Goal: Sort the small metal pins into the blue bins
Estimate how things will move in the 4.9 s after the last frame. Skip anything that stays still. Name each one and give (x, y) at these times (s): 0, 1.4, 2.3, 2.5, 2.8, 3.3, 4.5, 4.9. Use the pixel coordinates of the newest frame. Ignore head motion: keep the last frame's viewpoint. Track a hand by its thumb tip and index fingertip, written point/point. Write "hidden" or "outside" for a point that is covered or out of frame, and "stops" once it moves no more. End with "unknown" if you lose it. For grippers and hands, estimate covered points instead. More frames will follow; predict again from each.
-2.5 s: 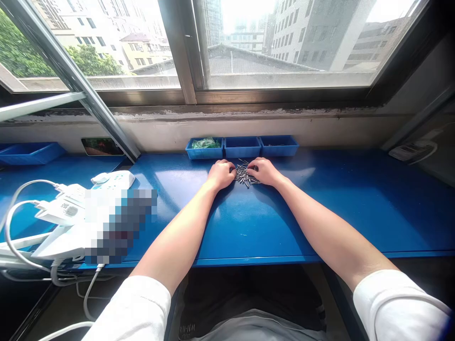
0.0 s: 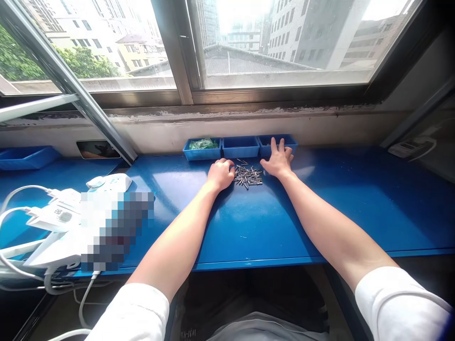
small metal pin: hidden hidden (242, 164) (243, 163) (257, 144) hidden hidden hidden
left hand: (234, 168)/(235, 166) (237, 168)/(239, 168) (239, 166)/(241, 168) (240, 166)/(241, 166) (237, 166)/(236, 163) (238, 169)/(239, 166) (243, 171)/(245, 167) (237, 164)/(241, 167)
right hand: (262, 159)/(271, 140) (252, 164)/(252, 169) (245, 162)/(245, 164) (247, 163)/(246, 163) (258, 156)/(258, 146) (257, 161)/(256, 150) (245, 162)/(244, 164) (247, 161)/(249, 165)

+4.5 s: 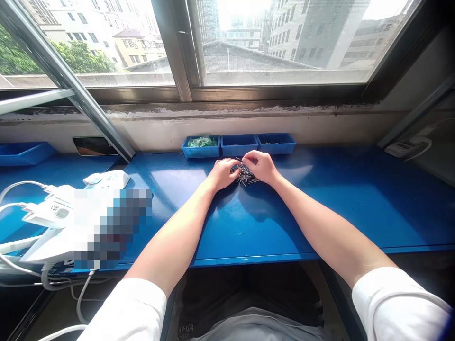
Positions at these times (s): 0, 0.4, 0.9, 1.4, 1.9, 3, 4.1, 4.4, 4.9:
small metal pin: (241, 162) (241, 161) (240, 162) (252, 143) hidden hidden hidden hidden hidden
left hand: (241, 169)/(243, 165) (235, 163)/(239, 165) (232, 163)/(236, 166) (233, 164)/(232, 160) (236, 166)/(233, 162) (238, 169)/(239, 169) (239, 165)/(241, 164) (236, 162)/(238, 163) (235, 163)/(237, 163)
right hand: (243, 160)/(242, 162) (245, 159)/(247, 163) (246, 162)/(243, 159) (255, 155)/(254, 144) (258, 161)/(263, 141) (241, 172)/(239, 172) (245, 159)/(245, 164) (245, 157)/(246, 164) (246, 163)/(243, 159)

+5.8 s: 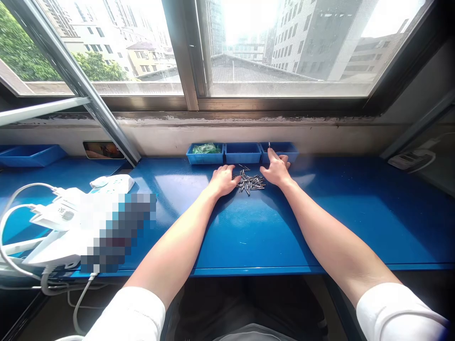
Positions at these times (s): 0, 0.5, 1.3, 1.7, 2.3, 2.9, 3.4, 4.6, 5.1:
small metal pin: hidden hidden hidden hidden (246, 169) (246, 169) (243, 169) (266, 151) hidden
left hand: (240, 176)/(235, 167) (247, 183)/(241, 168) (247, 183)/(243, 173) (247, 183)/(243, 173) (245, 177)/(244, 174) (242, 171)/(243, 173) (241, 170)/(242, 170) (239, 174)/(237, 170) (239, 174)/(238, 171)
right hand: (262, 168)/(267, 149) (249, 174)/(251, 163) (246, 176)/(247, 178) (245, 175)/(247, 179) (250, 166)/(249, 173) (250, 163)/(250, 172) (247, 172)/(244, 171) (257, 168)/(264, 151) (251, 168)/(254, 166)

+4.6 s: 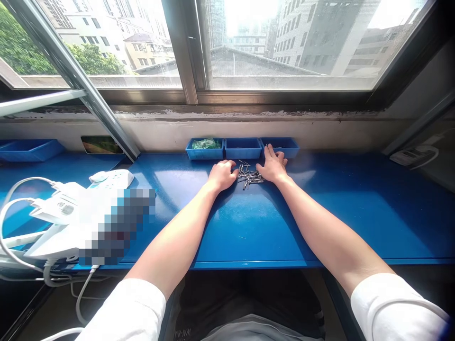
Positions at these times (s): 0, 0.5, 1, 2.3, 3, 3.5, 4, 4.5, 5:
small metal pin: hidden hidden hidden (243, 164) (255, 149) hidden hidden hidden hidden
right hand: (257, 164)/(264, 147) (251, 163)/(254, 161) (247, 171)/(249, 174) (246, 162)/(251, 167) (255, 162)/(255, 150) (261, 164)/(266, 148) (251, 167)/(254, 159) (244, 173)/(246, 174) (246, 167)/(247, 171)

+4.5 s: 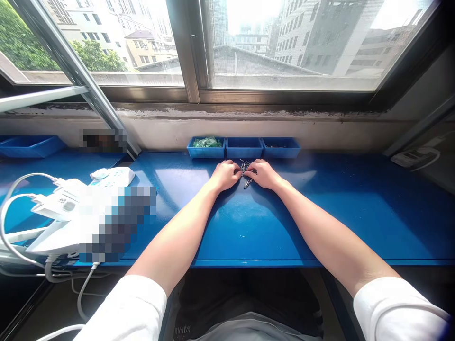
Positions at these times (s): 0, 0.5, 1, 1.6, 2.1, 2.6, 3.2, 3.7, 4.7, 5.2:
pile of small metal pins: (245, 173) (246, 174) (248, 174) (248, 174) (248, 174) (248, 174) (248, 174) (248, 174) (245, 166) (242, 163)
small metal pin: hidden hidden (246, 165) (244, 161) (258, 143) hidden hidden hidden hidden hidden
left hand: (242, 172)/(242, 172) (243, 171)/(245, 167) (245, 169)/(246, 170) (241, 164)/(243, 161) (237, 163)/(237, 161) (239, 164)/(238, 163) (239, 166)/(238, 164) (243, 170)/(239, 163) (250, 173)/(243, 164) (246, 169)/(241, 162)
right hand: (245, 173)/(247, 173) (248, 166)/(248, 170) (248, 163)/(248, 170) (250, 160)/(246, 163) (250, 161)/(256, 145) (249, 162)/(255, 147) (251, 162)/(258, 146) (252, 165)/(252, 162) (246, 166)/(247, 164) (245, 165)/(246, 163)

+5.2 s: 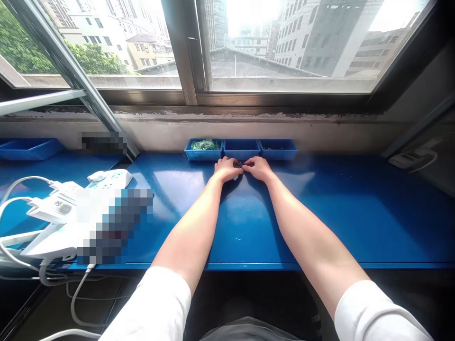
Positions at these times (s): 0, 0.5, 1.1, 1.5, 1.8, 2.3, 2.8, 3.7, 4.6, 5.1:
small metal pin: hidden (242, 163) (242, 159) (254, 147) (269, 142) hidden hidden hidden hidden hidden
small metal pin: hidden hidden hidden hidden hidden hidden hidden (240, 161) (257, 144) hidden
left hand: (244, 170)/(238, 163) (244, 168)/(243, 162) (239, 159)/(241, 161) (229, 156)/(229, 154) (227, 159)/(229, 159) (234, 162)/(233, 159) (238, 166)/(239, 163) (238, 160)/(240, 162) (232, 160)/(233, 156) (231, 162)/(233, 158)
right hand: (242, 167)/(244, 165) (244, 161)/(243, 163) (245, 157)/(245, 159) (258, 154)/(256, 149) (263, 157)/(268, 145) (250, 164)/(250, 162) (241, 165)/(239, 167) (242, 161)/(242, 161) (259, 154)/(258, 146) (259, 158)/(264, 143)

